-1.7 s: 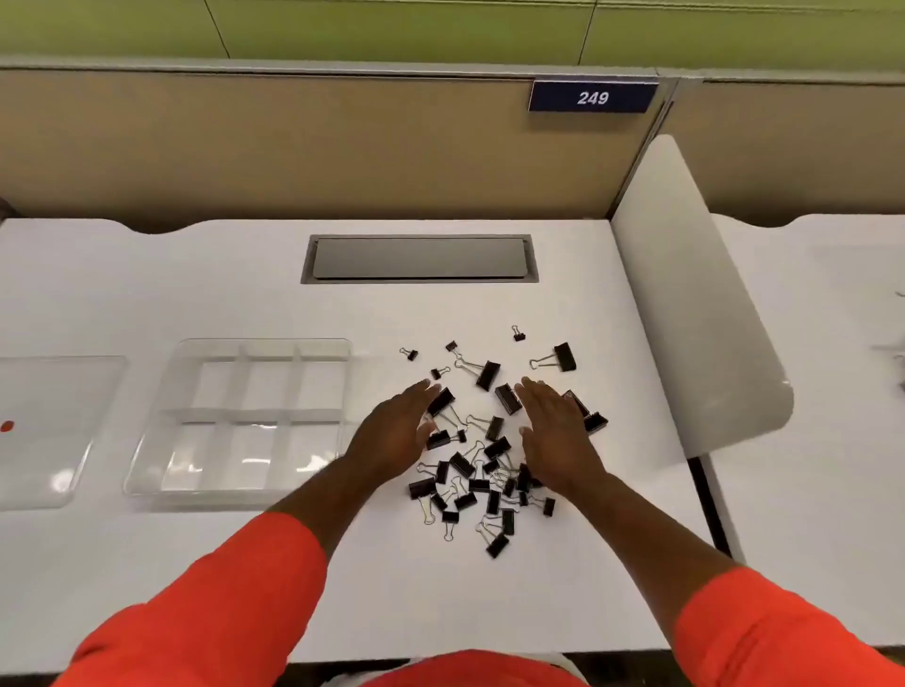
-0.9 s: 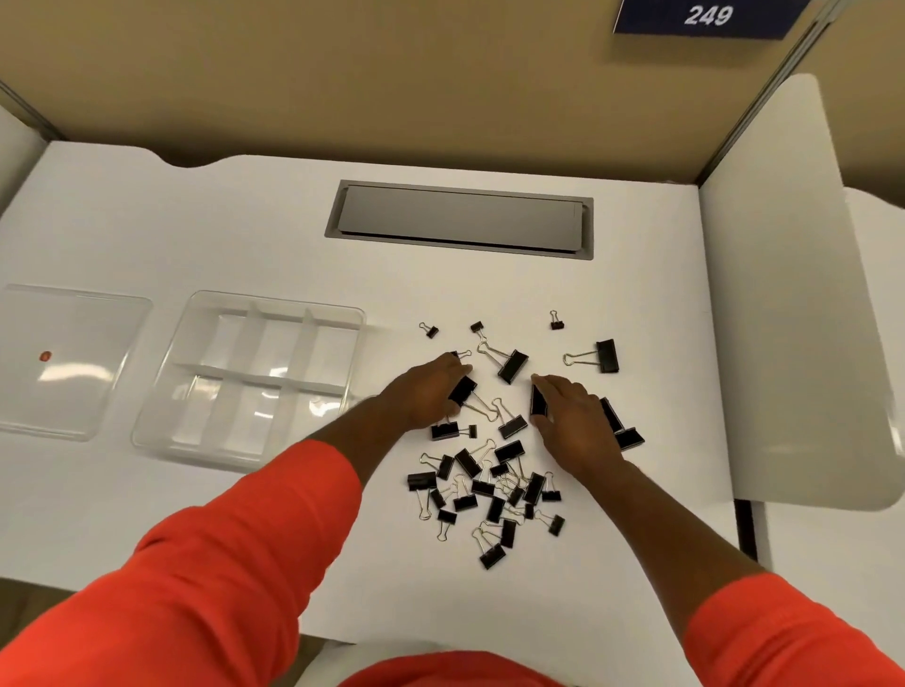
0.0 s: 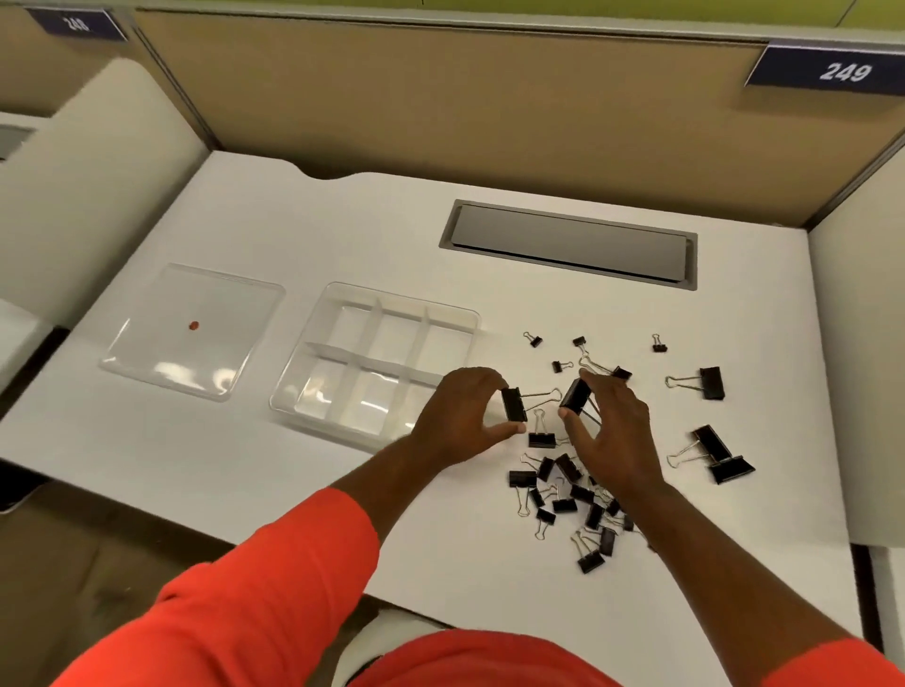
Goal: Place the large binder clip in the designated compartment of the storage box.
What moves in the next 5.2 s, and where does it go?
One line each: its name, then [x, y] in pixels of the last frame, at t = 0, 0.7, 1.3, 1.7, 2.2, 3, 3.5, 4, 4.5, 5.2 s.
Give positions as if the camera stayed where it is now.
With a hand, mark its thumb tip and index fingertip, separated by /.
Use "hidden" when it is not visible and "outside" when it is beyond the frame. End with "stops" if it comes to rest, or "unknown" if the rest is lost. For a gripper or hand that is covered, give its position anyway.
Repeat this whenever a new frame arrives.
large black binder clip: [513, 405] [411, 400] stops
large black binder clip: [575, 397] [469, 417] [437, 393] stops
large black binder clip: [710, 443] [710, 443] [710, 443] [710, 443] [710, 443] [710, 443] [704, 454] [688, 446] [605, 443] [434, 409]
large black binder clip: [731, 469] [731, 469] [731, 469] [731, 469] [731, 469] [731, 469] [713, 478] [716, 472] [660, 464] [502, 440]
left hand: [519, 427]/[500, 387] [403, 430]/[395, 377] [382, 417]/[382, 359] [413, 440]/[416, 369] [519, 460]/[512, 392] [685, 464]/[686, 415] [723, 464]/[720, 436] [708, 457]/[708, 427] [623, 460]/[620, 414] [428, 426]/[425, 383]
right hand: [563, 411]/[582, 374] [437, 432]/[459, 396] [387, 408]/[435, 372] [422, 439]/[475, 395] [561, 481]/[600, 438] [719, 489]/[754, 461] [713, 488]/[734, 470] [718, 487]/[737, 463] [661, 486]/[675, 461] [481, 460]/[487, 439]

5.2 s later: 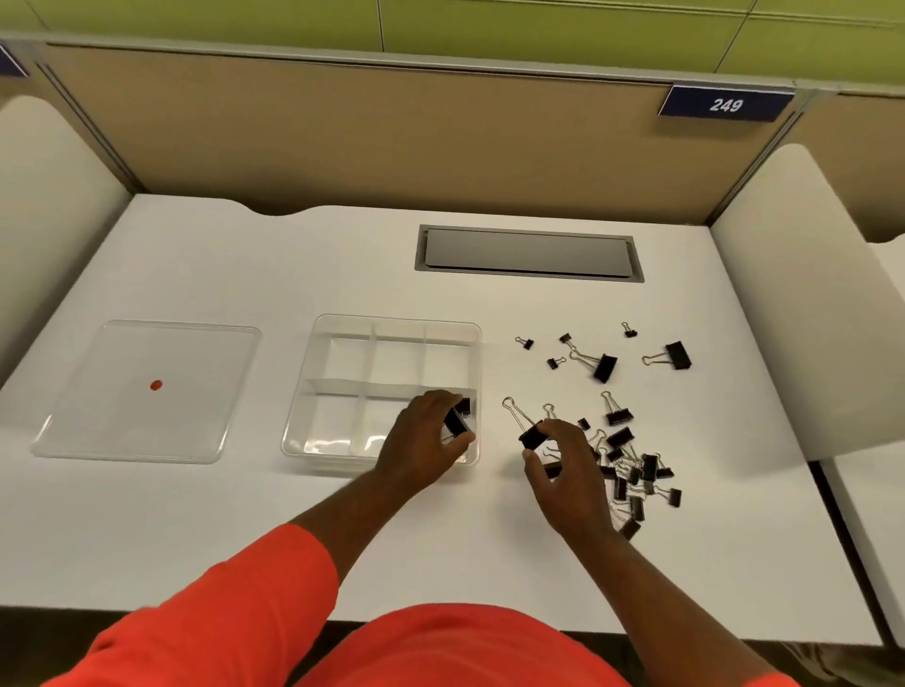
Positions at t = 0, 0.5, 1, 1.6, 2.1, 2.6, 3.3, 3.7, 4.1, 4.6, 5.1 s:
large black binder clip: [455, 422] [453, 446] [453, 446] [453, 446] [453, 446] [453, 446] [453, 446] [453, 446] [453, 446] hidden hidden
large black binder clip: [533, 436] [463, 430] [429, 451] [429, 451] [429, 451] [429, 451] [429, 451] [429, 451] [429, 451] [429, 451] hidden
large black binder clip: [604, 367] [604, 367] [604, 367] [604, 367] [604, 367] [604, 367] [609, 377] [608, 392] [598, 415] [530, 425] [444, 422]
large black binder clip: [677, 356] [677, 356] [677, 356] [677, 356] [677, 356] [677, 356] [676, 356] [669, 387] [665, 416] [595, 415] [512, 420]
left hand: [468, 435]/[454, 396] [423, 443]/[406, 390] [426, 456]/[410, 391] [518, 470]/[500, 407] [585, 463]/[564, 410] [610, 407]/[601, 366] [619, 388]/[618, 354] [623, 401]/[613, 365] [613, 427]/[604, 385] [541, 437]/[530, 390] [457, 444]/[446, 385]
right hand: [529, 456]/[533, 434] [452, 445]/[462, 426] [427, 466]/[468, 415] [528, 482]/[558, 437] [618, 467]/[641, 428] [680, 418]/[696, 383] [681, 384]/[682, 338] [672, 400]/[674, 376] [661, 427]/[670, 406] [586, 430]/[596, 406] [502, 435]/[513, 418]

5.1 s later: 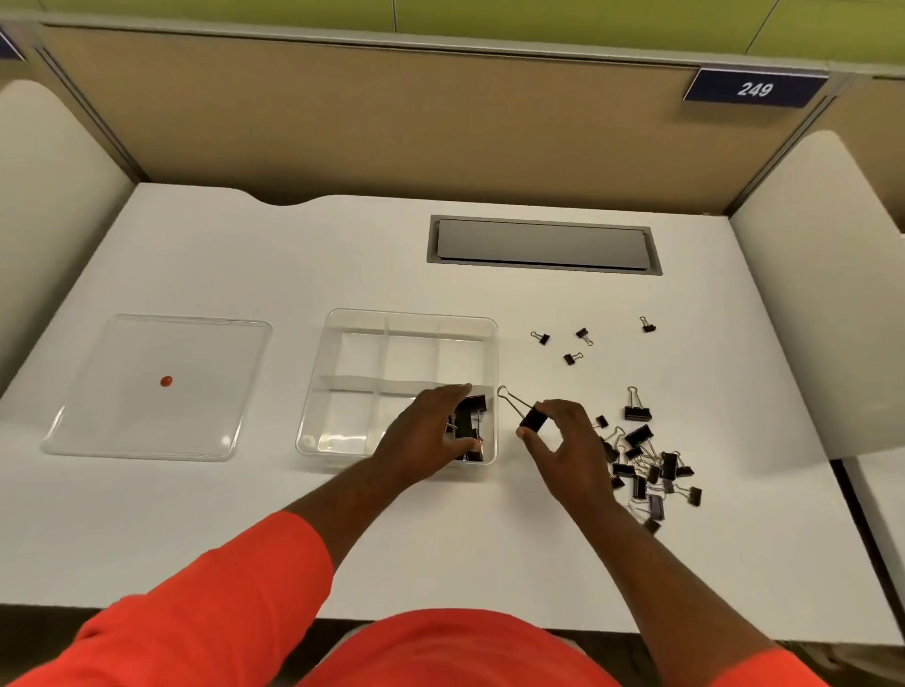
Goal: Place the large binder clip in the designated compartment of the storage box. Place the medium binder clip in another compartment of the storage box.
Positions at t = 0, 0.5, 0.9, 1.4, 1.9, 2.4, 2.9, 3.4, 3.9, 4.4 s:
large black binder clip: [533, 419] [474, 422] [473, 421] hidden hidden hidden hidden hidden hidden hidden
left hand: [477, 444]/[466, 383] [440, 451]/[427, 380] [447, 458]/[442, 414] [446, 446]/[453, 426] [447, 425]/[462, 407] [467, 427]/[474, 393] [534, 453]/[538, 419] [577, 442]/[582, 411] [576, 433]/[586, 421] [581, 433]/[587, 410]
right hand: [524, 434]/[534, 417] [455, 438]/[486, 404] [469, 449]/[502, 411] [493, 452]/[513, 425] [499, 452]/[517, 428] [510, 457]/[530, 431] [574, 481]/[588, 451] [635, 468]/[627, 442] [618, 460]/[603, 437] [620, 451]/[604, 420]

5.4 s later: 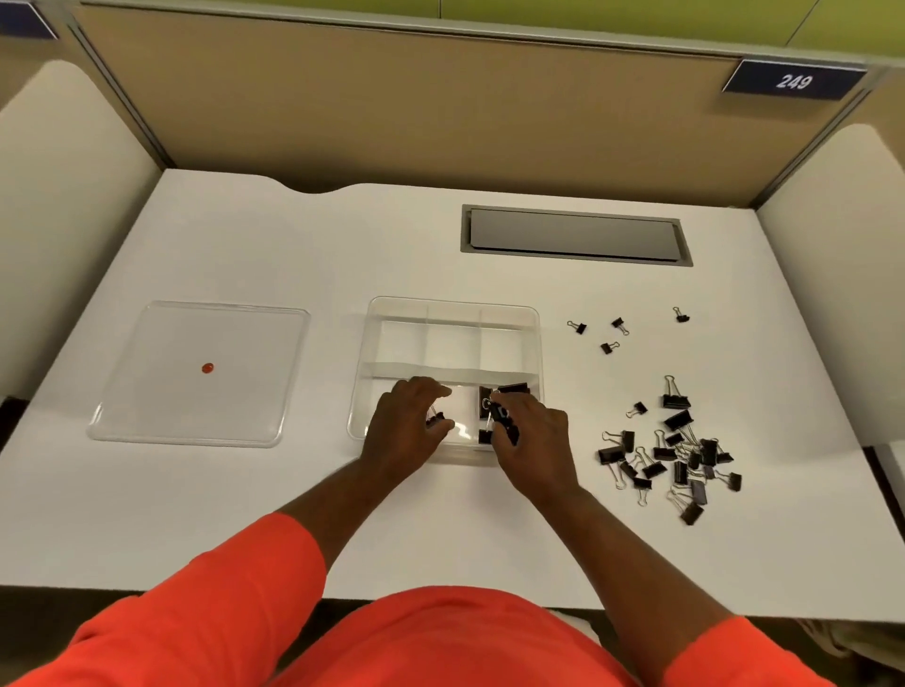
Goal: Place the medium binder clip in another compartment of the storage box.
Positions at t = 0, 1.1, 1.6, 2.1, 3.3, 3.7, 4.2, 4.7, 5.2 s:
medium black binder clip: [501, 415] hidden [449, 408] [449, 408] [449, 408] hidden hidden hidden hidden
medium black binder clip: [611, 455] [611, 455] [611, 455] [611, 454] [606, 444] [498, 411] [445, 406] hidden hidden
medium black binder clip: [677, 421] [677, 421] [677, 421] [678, 420] [654, 407] [564, 393] [486, 406] [438, 400] hidden
left hand: [451, 425]/[447, 393] [495, 432]/[482, 378] [605, 441]/[597, 398] [616, 461]/[612, 439] [610, 453]/[613, 427] [506, 418]/[503, 389] [441, 424]/[428, 371] [441, 426]/[425, 370] [498, 439]/[484, 379]
right hand: [499, 428]/[495, 399] [519, 445]/[536, 404] [641, 454]/[654, 423] [692, 432]/[698, 411] [647, 416]/[654, 396] [553, 408]/[561, 384] [480, 421]/[483, 394] [458, 420]/[467, 379] [522, 445]/[542, 400]

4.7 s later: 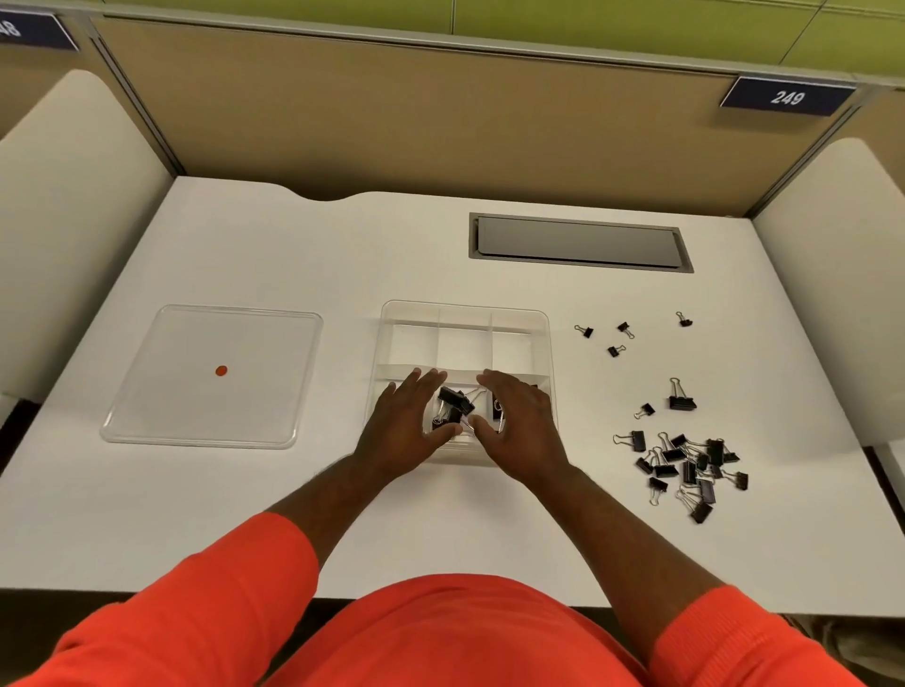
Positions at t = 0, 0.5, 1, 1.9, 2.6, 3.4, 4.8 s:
medium black binder clip: [682, 402] [682, 402] [682, 402] [681, 404] [679, 401] [565, 398] hidden
medium black binder clip: [714, 452] [714, 452] [714, 452] [717, 451] [727, 435] [648, 428] hidden
left hand: [459, 425]/[441, 371] [515, 437]/[500, 380] [606, 453]/[589, 399] [707, 416]/[698, 385] [700, 401]/[699, 391] [585, 407]/[580, 384] [455, 427]/[424, 372]
right hand: [475, 419]/[484, 379] [538, 444]/[556, 400] [642, 471]/[656, 436] [729, 467]/[727, 435] [732, 441]/[735, 424] [651, 435]/[652, 427] [471, 427]/[491, 384]

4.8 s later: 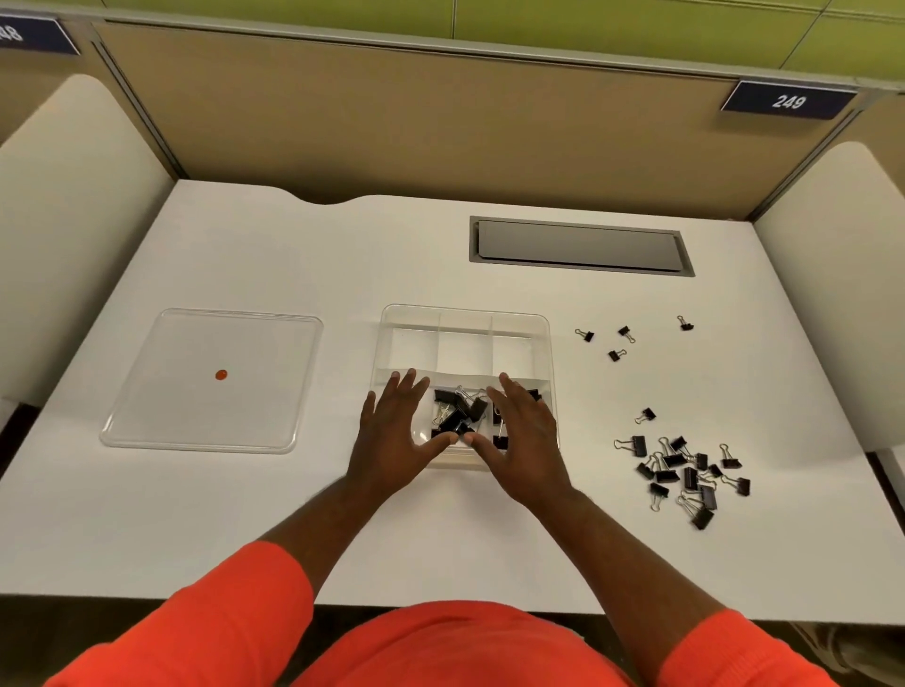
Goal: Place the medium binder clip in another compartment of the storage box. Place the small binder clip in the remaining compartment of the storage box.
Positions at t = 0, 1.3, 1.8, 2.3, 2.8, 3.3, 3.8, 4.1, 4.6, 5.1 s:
small black binder clip: [638, 446] [638, 446] [639, 444] [638, 440] [645, 427] [506, 365] [477, 349] stops
small black binder clip: [690, 479] [690, 479] [690, 479] [689, 477] [679, 446] [566, 400] [497, 354] [482, 348] [482, 358] [482, 358]
left hand: [455, 433]/[424, 377] [655, 469]/[647, 431] [655, 460]/[643, 426] [656, 452]/[639, 432] [663, 437]/[647, 416] [523, 374]/[505, 350] [477, 353]/[459, 322] [469, 358]/[448, 320] [499, 390]/[476, 332] [597, 464]/[580, 400]
right hand: [471, 433]/[491, 389] [708, 506]/[715, 475] [711, 499]/[710, 466] [703, 489]/[700, 460] [684, 453]/[682, 431] [569, 410]/[565, 384] [495, 358]/[493, 333] [481, 350]/[480, 325] [502, 382]/[520, 342] [603, 465]/[625, 428]

